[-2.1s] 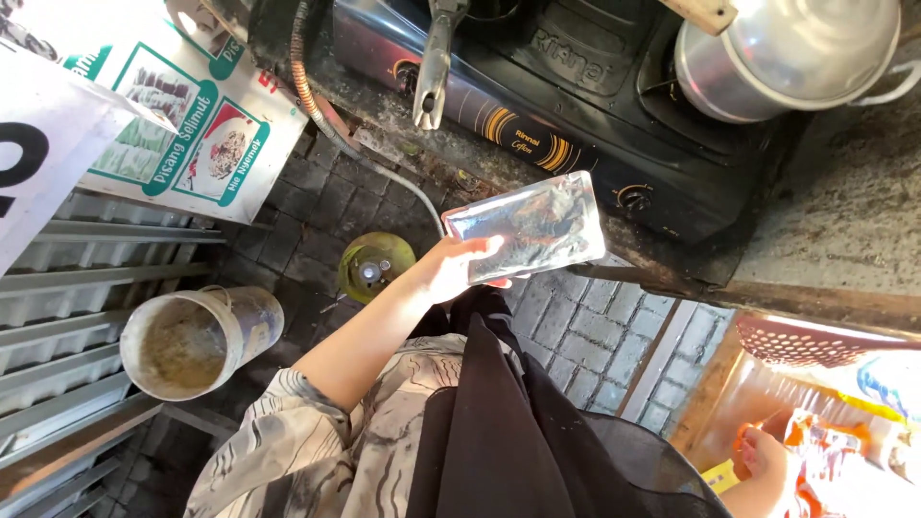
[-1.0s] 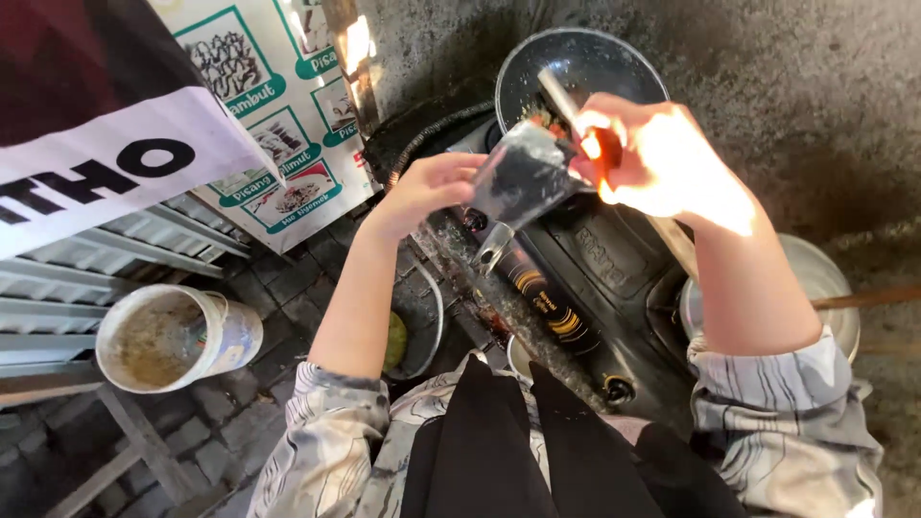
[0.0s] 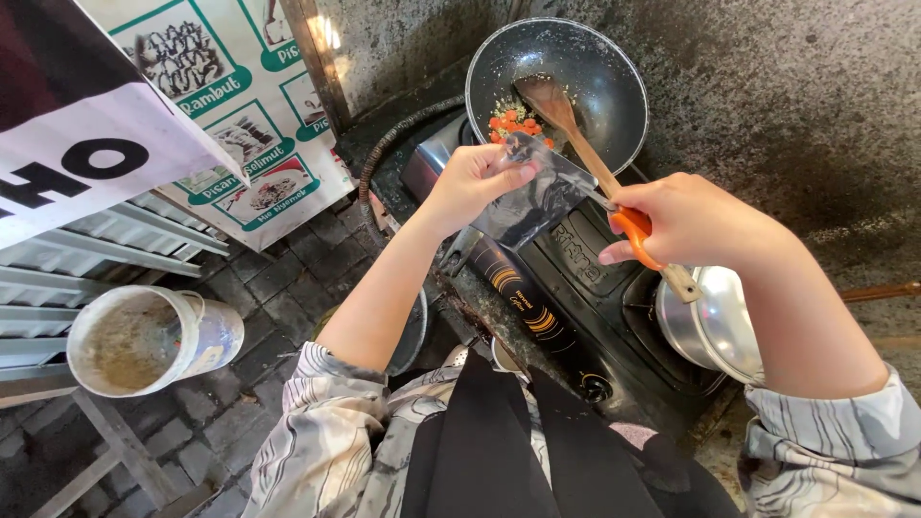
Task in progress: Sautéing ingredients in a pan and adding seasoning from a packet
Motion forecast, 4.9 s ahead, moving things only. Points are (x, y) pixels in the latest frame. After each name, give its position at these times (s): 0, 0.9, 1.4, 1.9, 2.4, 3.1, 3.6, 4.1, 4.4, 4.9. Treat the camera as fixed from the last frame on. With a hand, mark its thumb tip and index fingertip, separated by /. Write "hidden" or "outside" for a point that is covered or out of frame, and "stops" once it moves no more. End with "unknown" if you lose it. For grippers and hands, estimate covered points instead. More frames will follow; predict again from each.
silver foil seasoning packet: (530, 194) (503, 220) (496, 261) (538, 303) (531, 288) (566, 235) (596, 129) (540, 101) (550, 89) (546, 106)
orange-handled scissors: (622, 219) (563, 229) (543, 244) (581, 306) (594, 274) (581, 263) stops
left hand: (532, 171)/(520, 182) (516, 209)/(503, 217) (525, 244)/(508, 251) (562, 297)/(552, 293) (542, 279)/(534, 276) (580, 228)/(561, 232) (554, 99)/(557, 109) (514, 96)/(514, 60) (555, 72)/(553, 66) (533, 79)/(532, 85)
right hand: (603, 259)/(644, 237) (546, 275)/(573, 247) (522, 296)/(549, 261) (555, 322)/(576, 321) (582, 289)/(618, 256) (575, 273)/(592, 262) (626, 158)/(623, 155) (562, 91)/(565, 98) (570, 72)/(572, 70) (570, 93)/(569, 87)

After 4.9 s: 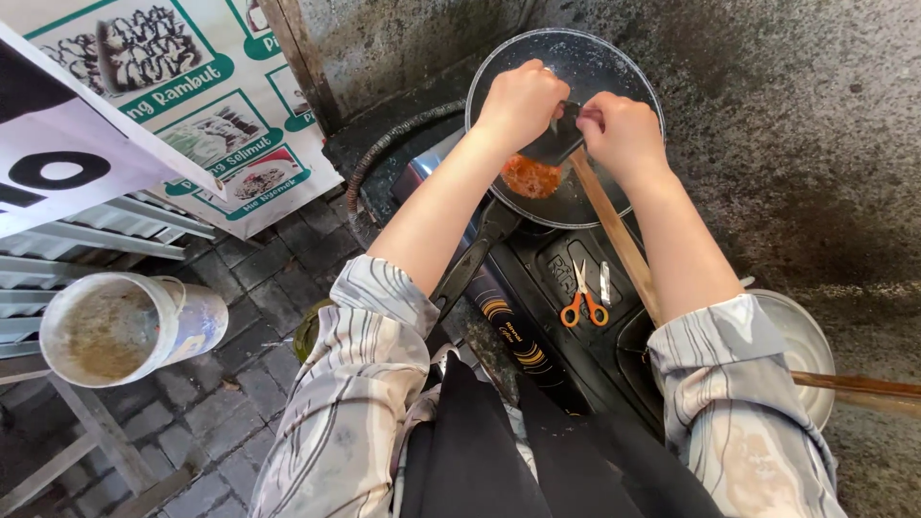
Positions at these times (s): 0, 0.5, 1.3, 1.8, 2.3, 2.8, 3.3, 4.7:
silver foil seasoning packet: (560, 134) (548, 138) (558, 138) (560, 130) (549, 136) (546, 120) (513, 143) (555, 156)
left hand: (548, 103)/(547, 110) (527, 111)/(534, 120) (544, 123)/(548, 116) (529, 134)/(540, 130) (537, 133)/(536, 137) (517, 117)/(525, 110) (505, 153)/(505, 147) (401, 311)/(417, 280)
right hand: (587, 122)/(587, 114) (580, 131)/(571, 137) (556, 142)/(550, 145) (562, 140)/(546, 141) (542, 139)/(537, 141) (561, 139)/(575, 101) (497, 149)/(487, 159) (569, 171)/(579, 173)

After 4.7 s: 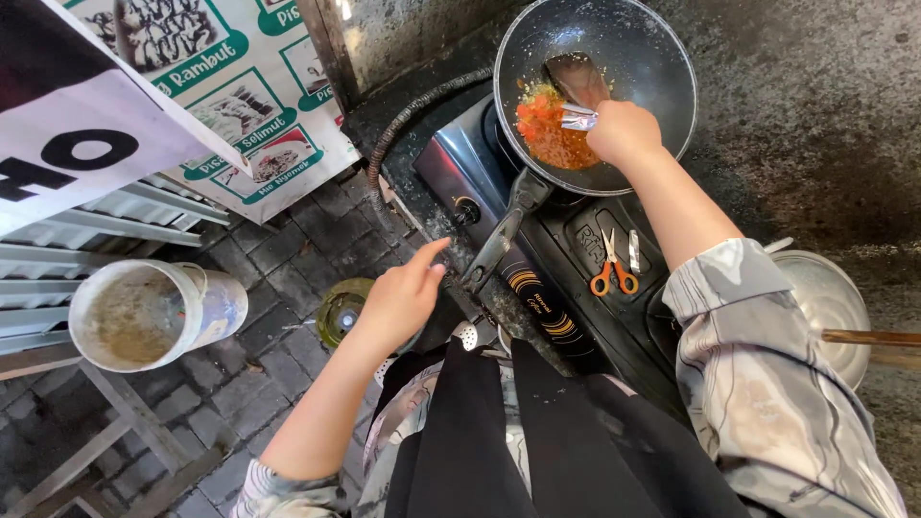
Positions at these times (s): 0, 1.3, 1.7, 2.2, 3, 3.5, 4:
silver foil seasoning packet: (580, 118) (582, 116) (620, 117) (618, 123) (582, 103) (614, 92) (569, 125)
left hand: (441, 273)/(453, 243) (393, 283)/(412, 256) (397, 284)/(414, 253) (390, 292)/(410, 262) (399, 289)/(420, 259) (456, 258)/(468, 242) (552, 176)/(546, 156)
right hand: (596, 133)/(605, 134) (582, 132)/(599, 112) (600, 113)/(601, 117) (583, 117)/(590, 121) (596, 112)/(599, 113) (623, 97)/(609, 112) (564, 103)/(566, 95)

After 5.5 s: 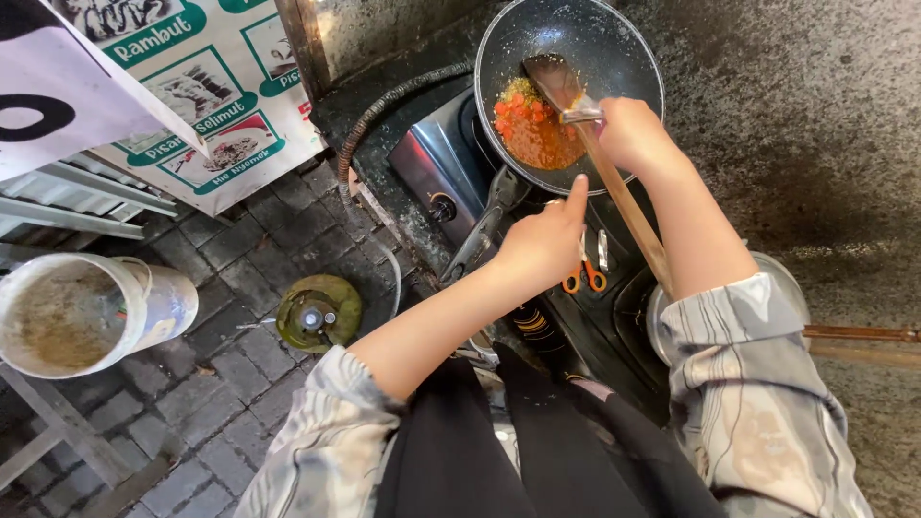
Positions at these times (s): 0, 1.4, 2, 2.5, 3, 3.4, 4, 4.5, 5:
silver foil seasoning packet: (587, 114) (564, 120) (93, 307) hidden hidden hidden hidden hidden hidden
long wooden spatula: (616, 190) (616, 190) (616, 190) (616, 190) (632, 214) (698, 243) (717, 182) (736, 203) (717, 163)
left hand: (577, 229)/(575, 180) (530, 193)/(501, 149) (119, 314)/(146, 321) (171, 306)/(171, 302) (472, 275)/(458, 235) (489, 286)/(467, 234) (480, 277)/(471, 229) stops
right hand: (603, 127)/(604, 129) (555, 116)/(552, 95) (464, 221)/(463, 184) (640, 256)/(695, 215) (664, 249)/(664, 229) (694, 242)/(685, 234) (708, 189)/(694, 186) (720, 206)/(690, 207) (697, 169)/(685, 171)

